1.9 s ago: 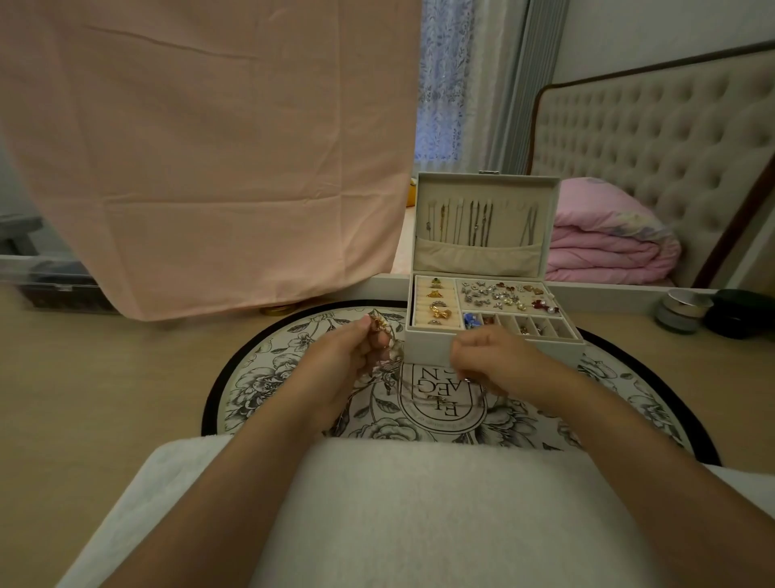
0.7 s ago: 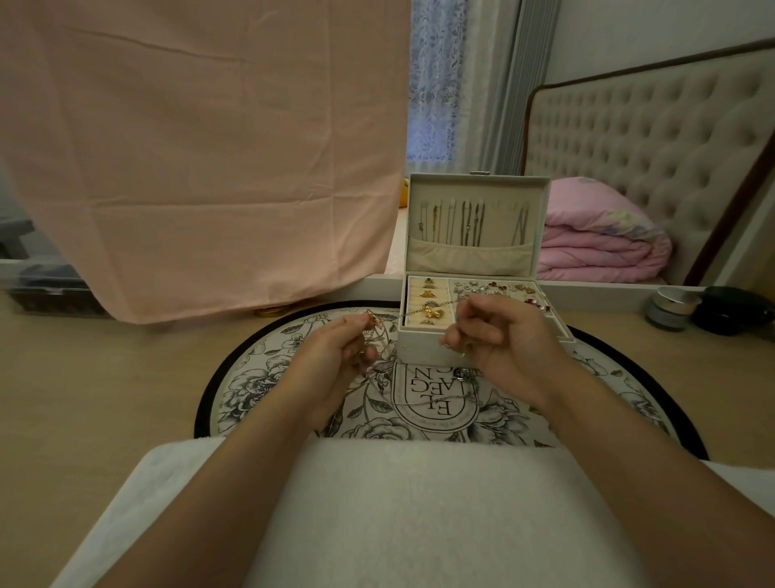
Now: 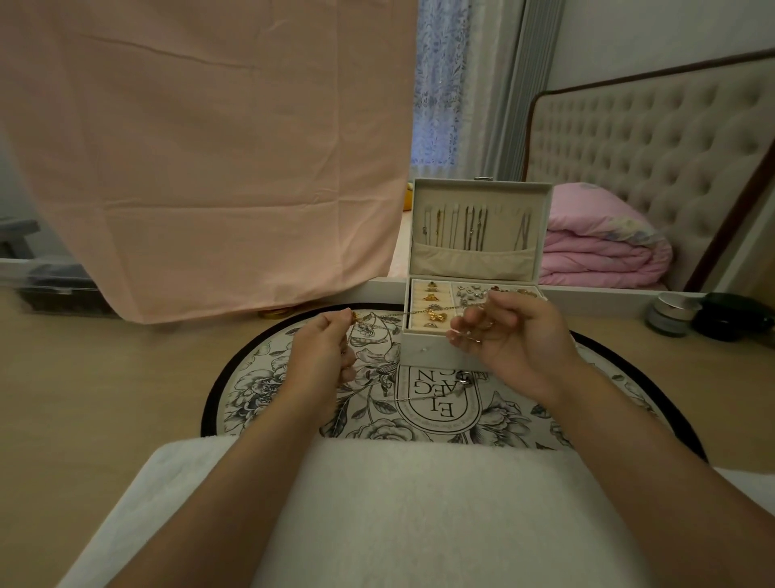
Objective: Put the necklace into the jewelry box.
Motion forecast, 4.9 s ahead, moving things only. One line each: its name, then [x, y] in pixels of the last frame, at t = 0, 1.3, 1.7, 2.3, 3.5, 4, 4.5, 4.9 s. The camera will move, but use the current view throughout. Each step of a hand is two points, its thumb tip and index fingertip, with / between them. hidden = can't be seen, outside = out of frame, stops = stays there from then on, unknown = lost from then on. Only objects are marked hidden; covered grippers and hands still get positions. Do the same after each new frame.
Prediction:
gold pendant necklace: [367, 326] [335, 372] hidden hidden [333, 372] [333, 372] [342, 383] [367, 378]
silver necklace with dark pendant: [461, 382] [429, 386] [419, 388] [431, 387] [274, 382] [210, 393] stops
left hand: [348, 315]/[353, 325] [332, 359]/[320, 346] [372, 375]/[364, 380] [431, 376]/[431, 369] [256, 345]/[255, 355] [317, 373]/[319, 359] [305, 376]/[308, 390] [295, 378]/[304, 365]
right hand: [487, 297]/[513, 325] [435, 361]/[428, 376] [430, 365]/[421, 380] [447, 365]/[446, 380] [426, 391]/[438, 387] [356, 389]/[357, 387] [353, 384]/[320, 382] [381, 376]/[371, 375]

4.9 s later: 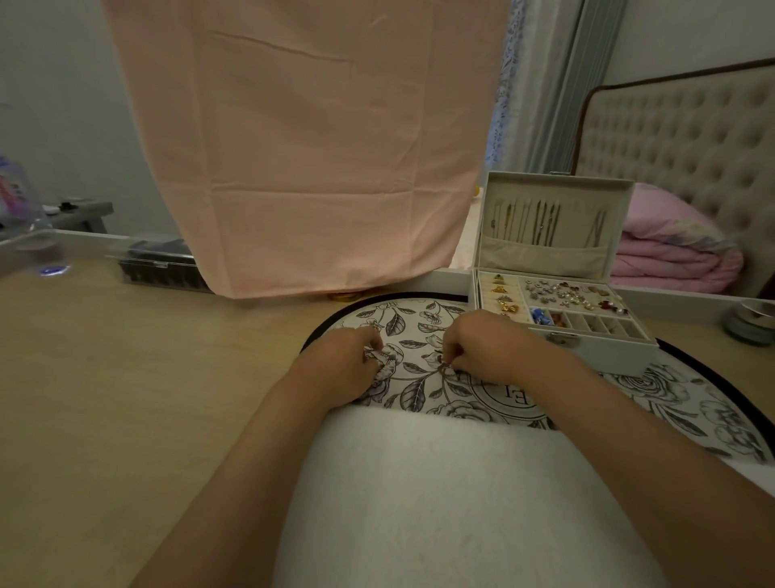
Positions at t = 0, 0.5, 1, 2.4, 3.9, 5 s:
gold pendant necklace: [441, 363] [495, 377] [524, 323] [580, 247] [583, 249] [573, 257]
left hand: [376, 356]/[383, 345] [481, 372]/[489, 366] [513, 323]/[517, 333] [533, 149]/[550, 147] [578, 187]/[577, 189] [546, 235]/[550, 233]
right hand: [455, 361]/[444, 359] [504, 384]/[499, 381] [527, 323]/[517, 335] [627, 217]/[624, 235] [591, 182]/[595, 195] [581, 248]/[582, 255]

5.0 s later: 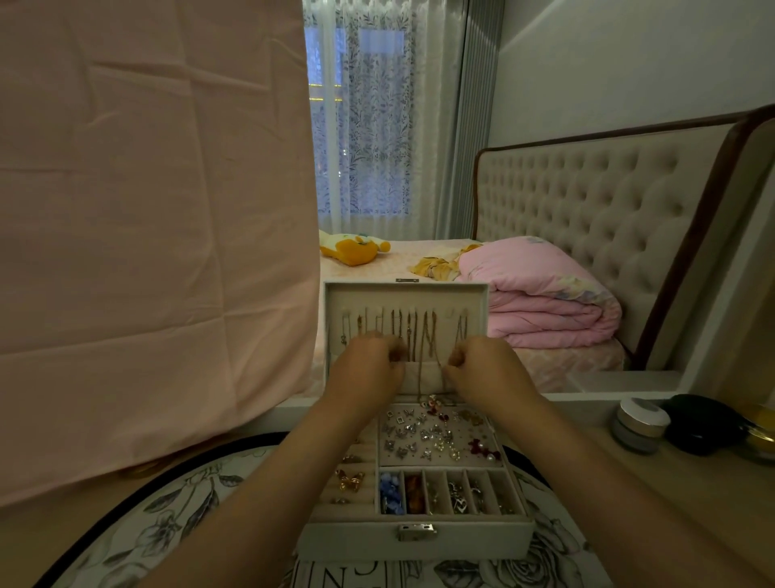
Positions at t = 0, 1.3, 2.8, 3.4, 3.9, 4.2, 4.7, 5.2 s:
gold pendant necklace: [430, 388] [430, 337] stops
silver necklace with dark pendant: hidden hidden outside outside outside outside outside [477, 480]
left hand: [401, 356]/[409, 349] [414, 373]/[408, 358] outside outside [133, 566]/outside [122, 509]/[60, 582] [332, 376]/[371, 379] [471, 281]/[480, 311]
right hand: [444, 366]/[449, 372] [431, 364]/[426, 359] outside outside [151, 516]/outside [252, 535]/[296, 577] [432, 410]/[424, 453] [479, 287]/[465, 268]

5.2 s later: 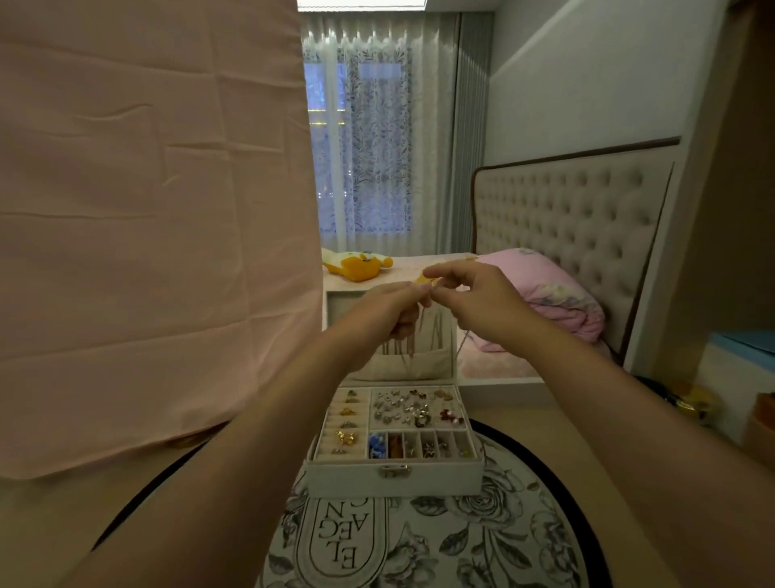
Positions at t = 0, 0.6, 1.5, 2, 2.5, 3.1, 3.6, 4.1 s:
silver necklace with dark pendant: [423, 410] [434, 374] [430, 380] [429, 378] [425, 350] [419, 339] [418, 335] [422, 333]
left hand: [424, 283]/[430, 303] [413, 276]/[416, 284] [418, 320]/[410, 341] [408, 353]/[415, 340] [405, 360]/[409, 342] [401, 359]/[404, 348] [402, 360]/[404, 348] [360, 292]/[364, 259]
right hand: [433, 288]/[423, 275] [441, 278]/[436, 286] [431, 320]/[439, 335] [432, 362]/[429, 369] [422, 374]/[429, 374] [418, 343]/[414, 338] [415, 344]/[413, 340] [421, 295]/[414, 273]

